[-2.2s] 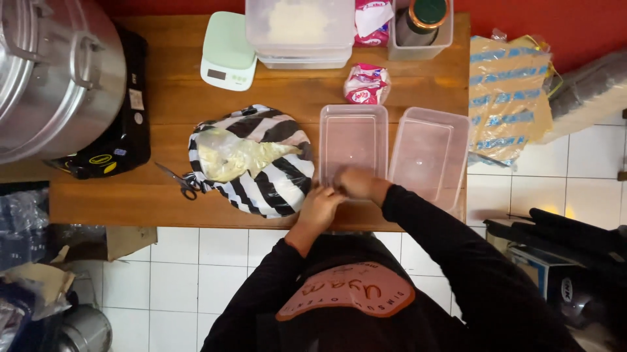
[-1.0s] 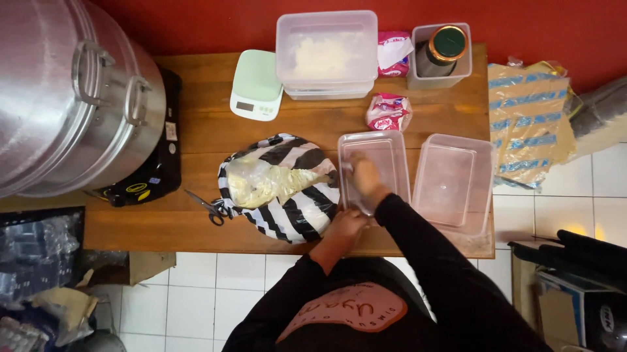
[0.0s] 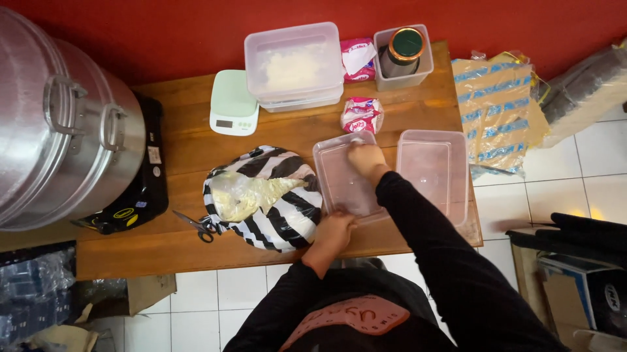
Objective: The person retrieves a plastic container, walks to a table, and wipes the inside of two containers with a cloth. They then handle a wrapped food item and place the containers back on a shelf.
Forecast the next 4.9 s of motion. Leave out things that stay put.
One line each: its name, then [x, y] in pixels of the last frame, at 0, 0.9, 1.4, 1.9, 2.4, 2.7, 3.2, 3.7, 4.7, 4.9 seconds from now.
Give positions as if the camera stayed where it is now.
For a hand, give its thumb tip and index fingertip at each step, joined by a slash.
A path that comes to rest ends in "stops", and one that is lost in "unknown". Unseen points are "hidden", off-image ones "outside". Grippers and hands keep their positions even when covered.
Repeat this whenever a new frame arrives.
clear empty plastic container: [351, 177] [354, 176] [382, 176] [387, 172] stops
clear empty plastic container: [433, 176] [433, 176] [450, 171] [453, 168] stops
crumpled white tissue: [356, 144] [413, 179] [470, 179] [440, 162] [323, 122] [314, 127] stops
small plastic-wrapped pale food pack: [235, 197] [235, 197] [235, 197] [235, 197] [235, 197] [235, 197] [235, 197] [224, 201] [165, 259] [168, 258]
left hand: [356, 225]/[355, 224] [355, 225]/[353, 224] [383, 224]/[379, 224] [376, 227]/[376, 216] [246, 238]/[249, 229] [209, 227]/[202, 216] [221, 225]/[219, 216] [218, 196]/[220, 188] [153, 253]/[176, 223] [169, 266]/[183, 238]
right hand: [356, 151]/[356, 154] [423, 187]/[418, 175] [474, 183]/[469, 174] [446, 174]/[449, 157] [325, 147]/[324, 131] [241, 199]/[232, 193] [241, 177]/[241, 173] [217, 189]/[211, 186] [167, 261]/[160, 256] [178, 297]/[172, 291]

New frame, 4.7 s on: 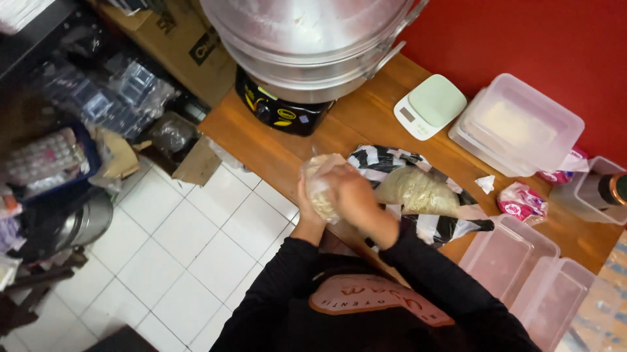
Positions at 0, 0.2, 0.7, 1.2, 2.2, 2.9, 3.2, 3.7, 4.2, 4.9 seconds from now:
small plastic-wrapped pale food pack: [324, 186] [322, 186] [200, 217] outside outside outside outside hidden hidden hidden
black-handled scissors: [320, 168] [320, 168] [320, 168] [320, 168] [320, 168] [320, 168] [320, 168] [320, 168] [320, 168] [303, 156]
left hand: [300, 168]/[329, 161] [290, 185]/[317, 174] [185, 224]/[216, 193] outside outside outside outside [124, 295]/[132, 293] [307, 204]/[316, 193] [302, 179]/[312, 172]
right hand: [324, 188]/[321, 180] [310, 221]/[308, 213] [220, 259]/[181, 244] outside outside outside outside [141, 310]/[154, 297] [296, 283]/[303, 272] [353, 204]/[350, 194]

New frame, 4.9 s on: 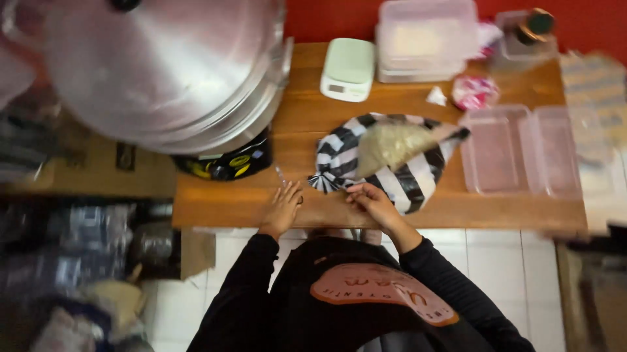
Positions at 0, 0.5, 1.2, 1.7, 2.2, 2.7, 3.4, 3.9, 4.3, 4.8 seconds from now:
black and white striped plastic bag: [384, 161] [386, 167] [383, 162] [349, 159] [344, 182] [367, 178] [350, 181] [346, 199] [365, 208] [382, 83]
large clear bag of pale food: [392, 146] [392, 146] [387, 168] [348, 156] [334, 168] [383, 161] [412, 147] [375, 135] [338, 151] [338, 161]
left hand: [299, 205]/[302, 192] [374, 170]/[374, 156] [370, 150]/[366, 154] [326, 145]/[320, 150] [316, 173]/[317, 157] [372, 147]/[370, 144] [395, 125]/[379, 131] [376, 118]/[363, 122] [321, 161]/[312, 161] [330, 190]/[324, 187]
right hand: [356, 195]/[348, 189] [406, 153]/[406, 136] [418, 199]/[443, 180] [371, 166]/[401, 129] [334, 126]/[335, 131] [407, 152]/[406, 148] [387, 175]/[387, 167] [376, 193]/[380, 185] [421, 152]/[418, 151] [406, 49]/[399, 45]

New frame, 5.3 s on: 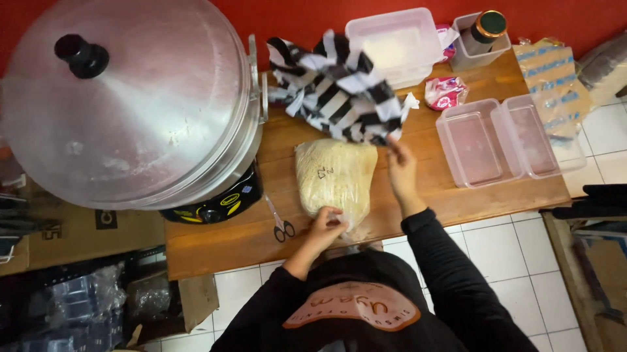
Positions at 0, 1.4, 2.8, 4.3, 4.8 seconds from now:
clear empty plastic container: [478, 143] [478, 143] [478, 143] [428, 148] [287, 268]
black and white striped plastic bag: [338, 90] [307, 103] stops
large clear bag of pale food: [336, 182] [382, 88] [345, 158] [342, 163] [342, 163]
plastic container with pale food residue: [394, 44] [394, 44] [390, 79] [401, 47] [401, 47]
left hand: [347, 223]/[339, 210] [364, 101]/[342, 102] [355, 125]/[339, 99] [398, 143]/[389, 124] [276, 316]/[244, 301]
right hand: [389, 151]/[389, 138] [413, 95]/[415, 96] [413, 90]/[429, 82] [467, 188]/[448, 182] [334, 219]/[307, 214]

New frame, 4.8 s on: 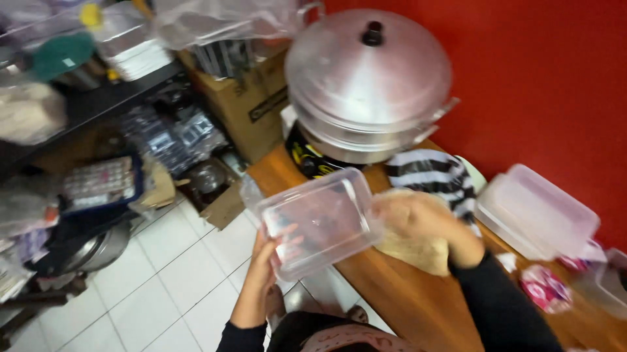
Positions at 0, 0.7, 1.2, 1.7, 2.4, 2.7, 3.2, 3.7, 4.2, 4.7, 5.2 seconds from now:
clear empty plastic container: [319, 224] [133, 179] outside outside outside outside outside hidden hidden hidden hidden
left hand: [282, 238]/[273, 215] [138, 214]/[106, 200] outside outside outside outside unknown
right hand: [385, 223]/[373, 204] [131, 175]/[127, 147] outside outside outside outside outside unknown

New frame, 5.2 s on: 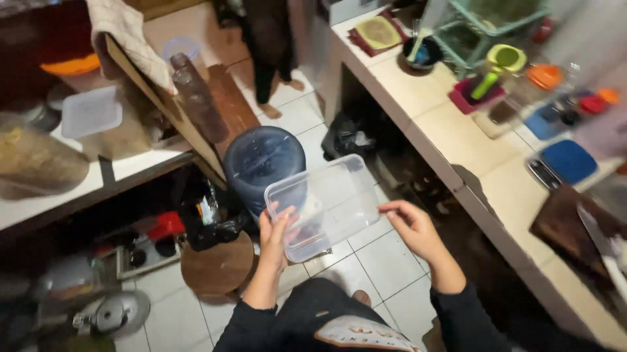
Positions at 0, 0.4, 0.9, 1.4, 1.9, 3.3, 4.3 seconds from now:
clear empty plastic container: [322, 207] [299, 134] [260, 56] [190, 3] [126, 5] outside [349, 184]
white plastic rice paddle: hidden hidden hidden outside [86, 19] outside [392, 221]
left hand: [286, 215]/[274, 204] [279, 157]/[262, 161] [254, 64]/[232, 75] [198, 15]/[182, 30] [160, 4]/[135, 15] outside [403, 215]/[377, 246]
right hand: [387, 214]/[380, 207] [341, 122]/[332, 104] [271, 22]/[267, 23] outside [103, 47]/[105, 53] outside [353, 275]/[368, 293]

